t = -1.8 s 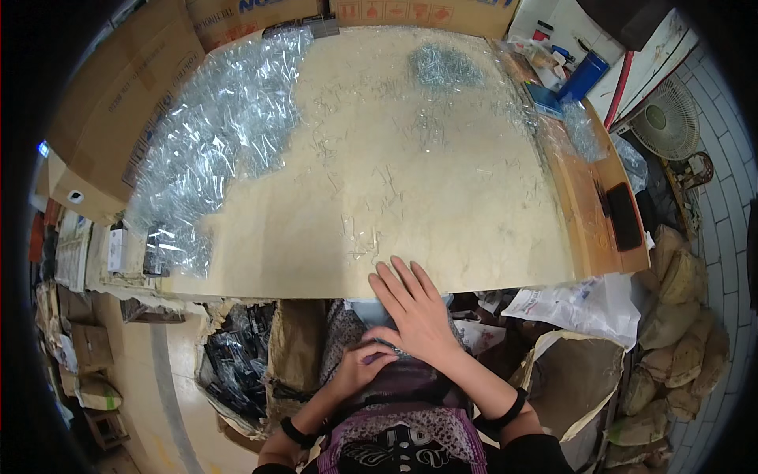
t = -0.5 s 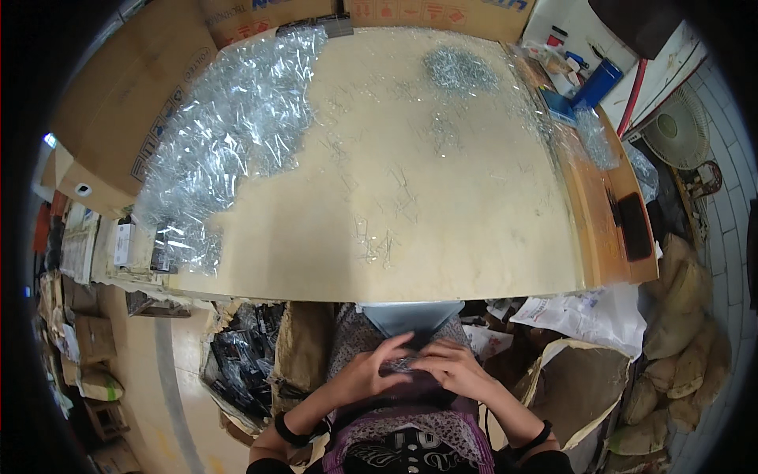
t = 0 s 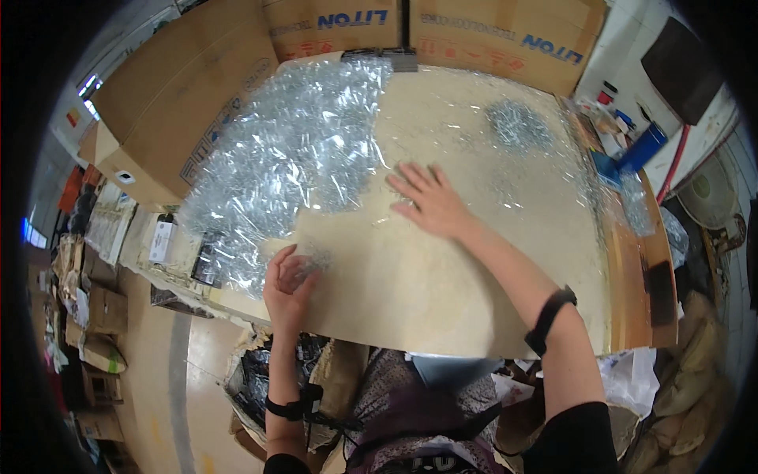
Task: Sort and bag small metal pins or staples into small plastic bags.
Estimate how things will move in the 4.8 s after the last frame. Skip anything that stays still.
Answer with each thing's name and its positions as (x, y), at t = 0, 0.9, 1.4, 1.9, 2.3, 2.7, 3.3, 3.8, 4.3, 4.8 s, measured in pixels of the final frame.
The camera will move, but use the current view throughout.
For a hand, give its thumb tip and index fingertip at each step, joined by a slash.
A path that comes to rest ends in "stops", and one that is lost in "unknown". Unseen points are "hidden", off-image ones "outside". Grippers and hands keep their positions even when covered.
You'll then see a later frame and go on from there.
small clear bag of pins: (306, 264) (249, 252) (252, 278) stops
small clear bag of pins: hidden hidden (519, 364) (448, 407) (435, 401) (436, 403) (441, 404) stops
small heap of metal pins: hidden (506, 275) (506, 275) (506, 275) (506, 275) (506, 275) (471, 323) (445, 394) (446, 400) hidden
left hand: (313, 274)/(294, 245) (255, 262)/(246, 254) (441, 356)/(443, 335) (438, 394)/(441, 392) (423, 397)/(415, 392) (424, 406)/(429, 401) (431, 401)/(433, 395) (430, 412)/(434, 409) (431, 414)/(433, 411) (427, 408)/(430, 405)
right hand: (395, 210)/(392, 176) (609, 261)/(618, 250) (528, 358)/(519, 351) (462, 396)/(463, 391) (444, 404)/(452, 398) (481, 357)/(498, 338) (459, 352)/(470, 308) (438, 389)/(452, 336) (484, 396)/(486, 385) (458, 389)/(462, 371)

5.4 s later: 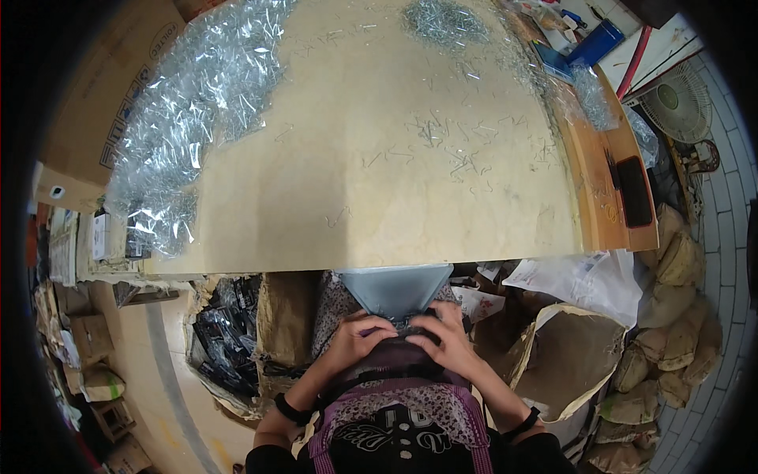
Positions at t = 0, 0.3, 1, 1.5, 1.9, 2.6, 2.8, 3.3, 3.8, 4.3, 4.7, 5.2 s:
small clear bag of pins: (402, 328) (399, 332) (393, 304) (384, 257) (368, 241) (186, 221) (169, 224) (165, 218) (168, 227) stops
small clear bag of pins: hidden hidden hidden hidden hidden hidden hidden hidden (388, 294) (395, 339) (396, 348) (388, 338)
left hand: (390, 334)/(391, 330) (390, 346)/(395, 342) (389, 311)/(394, 294) (382, 267)/(382, 241) (382, 255)/(376, 220) (201, 226)/(173, 208) (176, 225)/(151, 216) (170, 216)/(145, 212) (397, 297)/(396, 264) (382, 319)/(385, 307) (378, 343)/(371, 347) (377, 331)/(379, 325)
right hand: (412, 340)/(412, 320) (411, 339)/(402, 334) (404, 282)/(390, 258) (402, 236)/(401, 227) (404, 219)/(396, 205) (438, 135)/(443, 106) (490, 136)/(487, 109) (580, 164)/(585, 163) (412, 287)/(399, 291) (406, 323)/(403, 318) (406, 338)/(408, 337) (436, 291)/(458, 277)

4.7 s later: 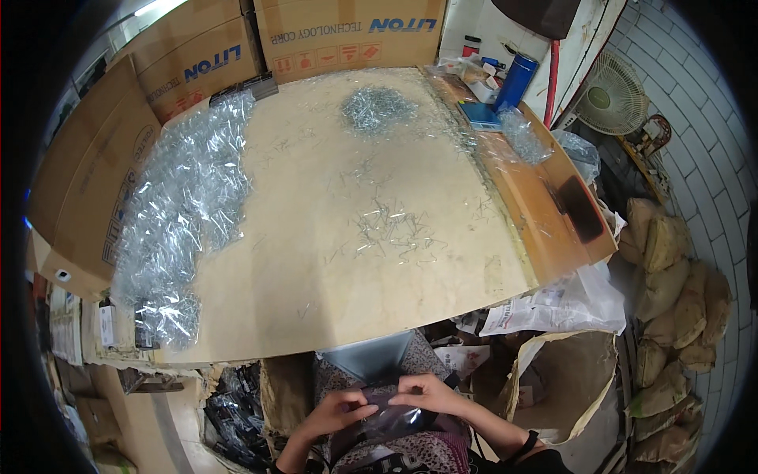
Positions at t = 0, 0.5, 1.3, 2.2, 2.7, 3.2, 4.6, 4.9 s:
small clear bag of pins: (388, 409) (383, 403) (382, 391) (384, 393) (392, 395) (392, 391) (385, 389) (365, 369)
left hand: (371, 407)/(366, 411) (372, 399)/(373, 392) (372, 389)/(377, 386) (373, 390)/(375, 386) (383, 403)/(384, 398) (381, 396)/(381, 392) (366, 388)/(364, 361) (377, 389)/(376, 357)
right hand: (394, 398)/(397, 397) (411, 353)/(426, 337) (367, 244)/(364, 213) (363, 312)/(366, 264) (405, 368)/(384, 348) (402, 363)/(403, 341) (408, 384)/(402, 381) (383, 374)/(369, 355)

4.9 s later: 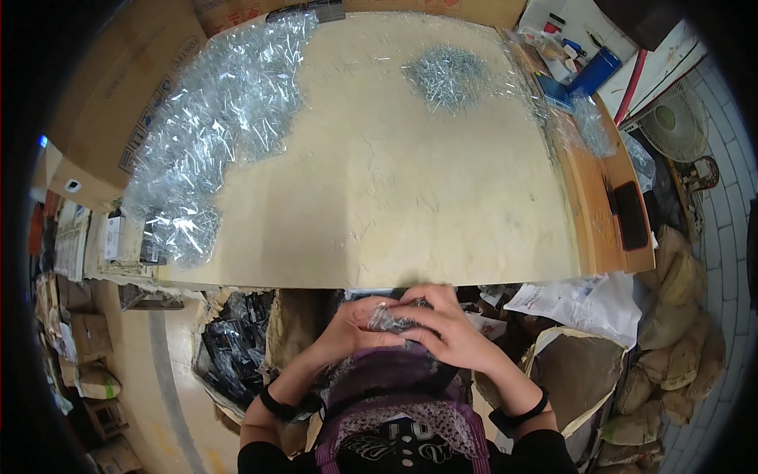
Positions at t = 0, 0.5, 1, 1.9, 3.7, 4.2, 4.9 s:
small clear bag of pins: (392, 319) (379, 316) (364, 215) (463, 99) (527, 79) (525, 73) (516, 87)
left hand: (399, 343)/(404, 308) (397, 329)/(397, 305) (373, 226)/(371, 208) (480, 106)/(474, 96) (540, 79)/(529, 71) (535, 72)/(527, 66) (517, 85)/(513, 81)
right hand: (411, 329)/(402, 304) (407, 306)/(403, 302) (501, 149)/(501, 130) (519, 109)/(538, 106) (534, 307)/(536, 306) (539, 303)/(544, 301) (535, 275)/(541, 280)

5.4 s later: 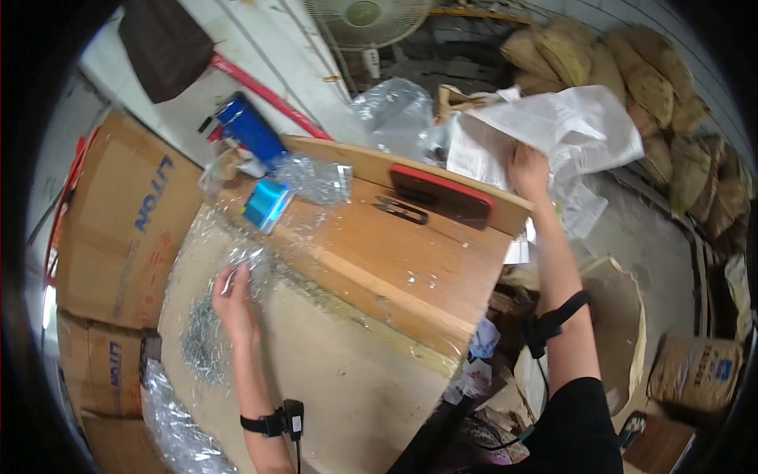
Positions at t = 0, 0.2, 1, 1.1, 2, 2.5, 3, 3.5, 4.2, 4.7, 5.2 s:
small clear bag of pins: (246, 267) (235, 254) (260, 206) (260, 206) (260, 206) (252, 210) (256, 210) (250, 212) (277, 401) (282, 468) outside
white printed paper sheet: (551, 136) (480, 132) (569, 226) (569, 226) (569, 226) (569, 226) (569, 226) hidden hidden hidden hidden
left hand: (237, 273)/(229, 267) (230, 252)/(225, 252) (246, 257)/(227, 247) (251, 280)/(233, 267) (271, 288)/(257, 273) (257, 211)/(244, 217) (260, 211)/(243, 210) (252, 224)/(242, 219) (273, 411)/(263, 396) outside/(273, 472) outside
right hand: (505, 154)/(510, 152) (486, 150)/(498, 128) (480, 281)/(482, 272) (472, 274)/(475, 264) (472, 275)/(478, 264) (485, 297)/(493, 285) (496, 298)/(504, 286) (502, 296)/(511, 283) (496, 283)/(506, 268) (499, 260)/(512, 245) (482, 218)/(500, 210)

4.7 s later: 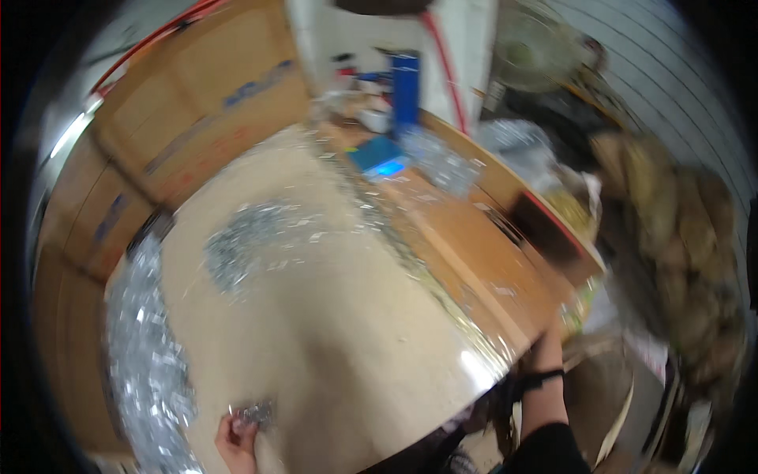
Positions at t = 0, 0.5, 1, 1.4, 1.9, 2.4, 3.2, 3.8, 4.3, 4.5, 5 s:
small clear bag of pins: (253, 415) (258, 428) (257, 423) (257, 427) (265, 432) (270, 436) (283, 388) (344, 160) (359, 153) stops
stack of empty clear plastic bags: hidden hidden hidden (546, 298) (497, 270) (454, 245) (472, 229) stops
left hand: (252, 428)/(239, 414) (258, 436)/(242, 422) (256, 434)/(241, 422) (260, 433)/(246, 421) (265, 436)/(251, 423) (271, 440)/(259, 428) (281, 391)/(273, 371) (341, 163)/(330, 153) (349, 159)/(334, 147) (307, 191)/(300, 174) (338, 167)/(329, 166)
right hand: (538, 311)/(551, 304) (538, 271)/(553, 271) (533, 272)/(542, 268) (523, 295)/(529, 287) (505, 267)/(505, 244) (450, 216)/(450, 173) (411, 225)/(413, 213) (378, 264)/(377, 259) (370, 263)/(374, 258) (369, 252)/(372, 249) (349, 281)/(355, 277)

